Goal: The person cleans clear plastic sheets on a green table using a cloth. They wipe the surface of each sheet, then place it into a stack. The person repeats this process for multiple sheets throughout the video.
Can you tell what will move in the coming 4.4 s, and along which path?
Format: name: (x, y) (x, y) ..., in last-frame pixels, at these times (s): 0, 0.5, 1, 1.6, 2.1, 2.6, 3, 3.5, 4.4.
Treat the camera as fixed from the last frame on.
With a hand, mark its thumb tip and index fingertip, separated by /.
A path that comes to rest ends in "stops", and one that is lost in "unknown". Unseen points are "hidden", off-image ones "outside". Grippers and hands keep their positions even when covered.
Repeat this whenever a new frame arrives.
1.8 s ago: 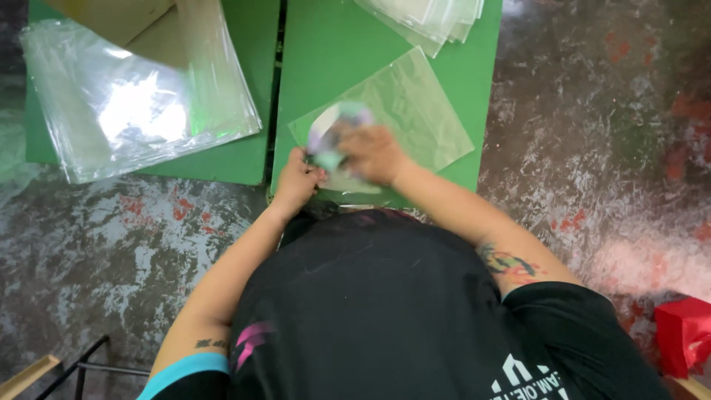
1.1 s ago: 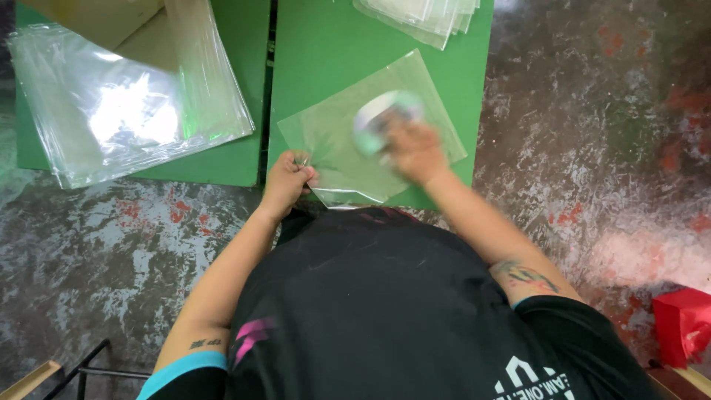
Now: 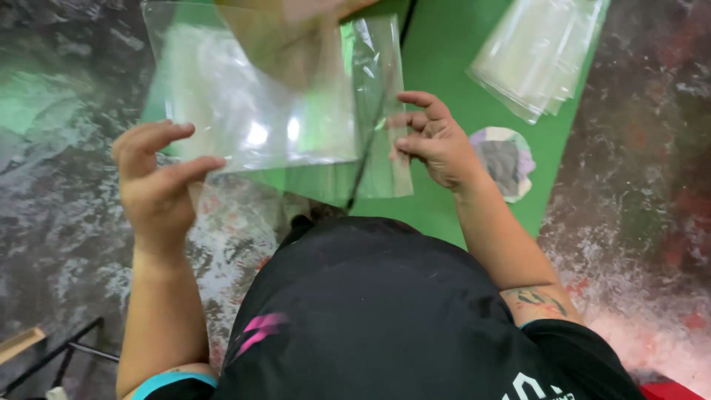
left hand: (217, 160)/(221, 161) (193, 136)/(220, 131) (287, 157)/(283, 116) (287, 155)/(282, 101) (281, 144)/(276, 90) (228, 110)/(194, 72) (246, 120)/(188, 83) (232, 131)/(181, 92) (419, 126)/(431, 91)
right hand: (403, 147)/(401, 97) (363, 125)/(358, 108) (320, 146)/(311, 104) (323, 140)/(321, 95) (304, 143)/(301, 93) (329, 96)/(346, 76) (360, 98)/(392, 85) (435, 105)/(453, 95) (449, 174)/(466, 154)

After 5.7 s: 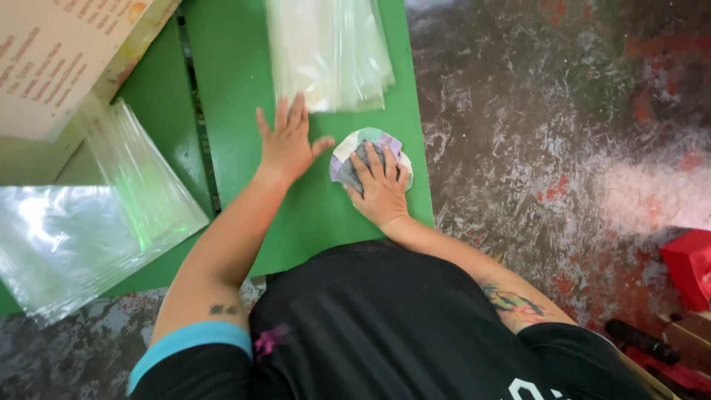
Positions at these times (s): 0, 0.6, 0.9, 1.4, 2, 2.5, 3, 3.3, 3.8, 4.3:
round patchwork cloth: (370, 162) (373, 173) (376, 190) (290, 184) (216, 205) (210, 136) (303, 80) (307, 144) (192, 212) (245, 188)
stack of clear plastic sheets: (329, 47) (229, 190) (204, 193) (251, 187) stops
clear plastic sheet: hidden hidden hidden (264, 163) (264, 163) (256, 164) (260, 175) (249, 192) (268, 212) (265, 193)
left hand: (330, 142)/(302, 108) (256, 256)/(237, 227) (198, 247)/(215, 220) (248, 237)/(240, 216) (253, 233)/(238, 206) (248, 233)/(232, 201) (246, 230)/(230, 202) (231, 223)/(231, 214) (201, 196)/(212, 195) (220, 218)/(222, 208)
right hand: (348, 187)/(353, 155) (397, 164)/(388, 164) (399, 174)/(396, 166) (302, 207)/(290, 178) (237, 220)/(214, 207) (247, 136)/(243, 123) (337, 91)/(324, 63) (360, 135)/(358, 114) (268, 217)/(252, 189) (289, 198)/(260, 184)

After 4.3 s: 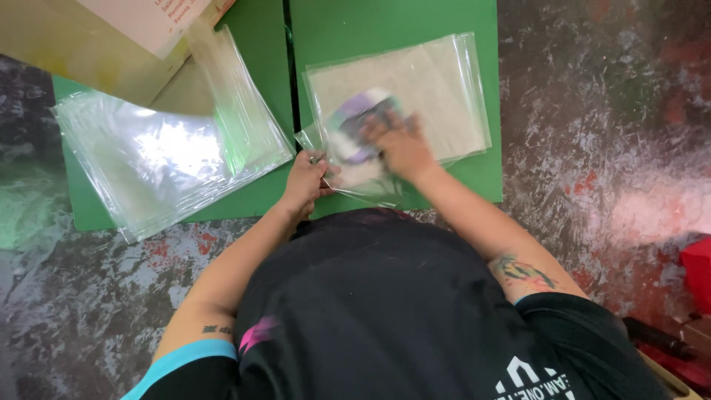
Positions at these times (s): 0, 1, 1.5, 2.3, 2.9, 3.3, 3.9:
round patchwork cloth: (364, 124) (435, 79) (436, 82) (437, 84) (359, 134) (406, 55) (426, 50)
clear plastic sheet: (383, 131) (171, 119) (178, 145) (169, 159) (161, 162) stops
left hand: (321, 159)/(320, 152) (154, 201)/(167, 201) (140, 201)/(138, 191) (234, 163)/(221, 145) (353, 203)/(358, 192) (349, 198)/(361, 181) (350, 198)/(360, 169)
right hand: (386, 149)/(362, 133) (436, 111)/(433, 89) (438, 114)/(432, 91) (433, 117)/(431, 93) (363, 173)/(344, 147) (390, 88)/(391, 65) (428, 87)/(424, 68)

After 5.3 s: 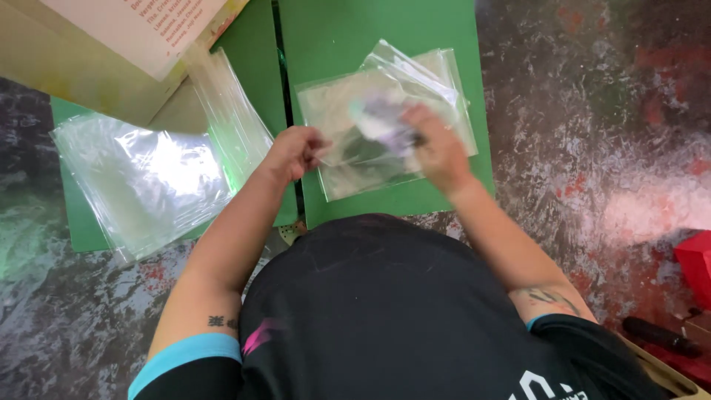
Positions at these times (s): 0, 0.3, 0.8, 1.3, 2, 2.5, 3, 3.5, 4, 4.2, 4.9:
round patchwork cloth: (384, 122) (373, 138) (387, 101) (419, 93) (393, 107) (395, 110) stops
clear plastic sheet: (383, 117) (380, 119) (365, 130) (223, 152) (182, 214) (191, 176) (191, 176) (185, 165) (176, 164) stops
left hand: (313, 128)/(317, 128) (305, 147)/(327, 159) (339, 182)/(345, 182) (195, 198)/(166, 161) (119, 242)/(90, 222) (164, 210)/(96, 203) (274, 184)/(243, 151) (245, 161)/(215, 131) (241, 163)/(198, 128) (245, 164)/(197, 128) (235, 149)/(196, 112)
right hand: (411, 139)/(403, 115) (390, 164)/(375, 140) (397, 130)/(383, 108) (422, 120)/(418, 94) (400, 137)/(390, 114) (400, 142)/(392, 116) stops

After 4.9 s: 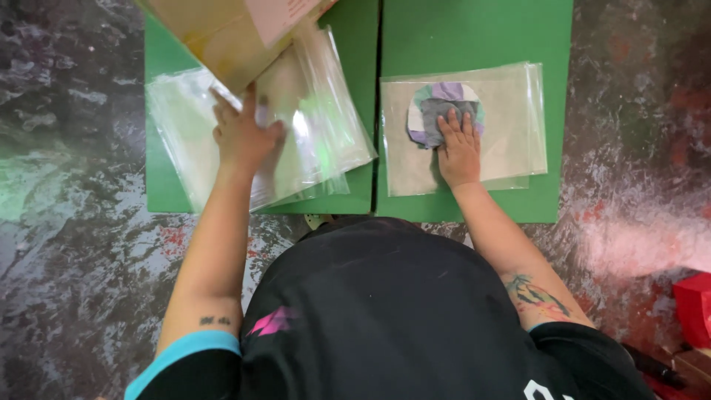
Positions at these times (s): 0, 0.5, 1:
round patchwork cloth: (444, 114) (396, 139) (438, 115)
clear plastic sheet: (247, 133) (241, 147) (241, 147)
left hand: (287, 129)/(253, 84) (390, 192)/(385, 159) (387, 194)/(375, 156)
right hand: (443, 145)/(439, 117) (411, 159)/(404, 135) (443, 131)/(432, 116)

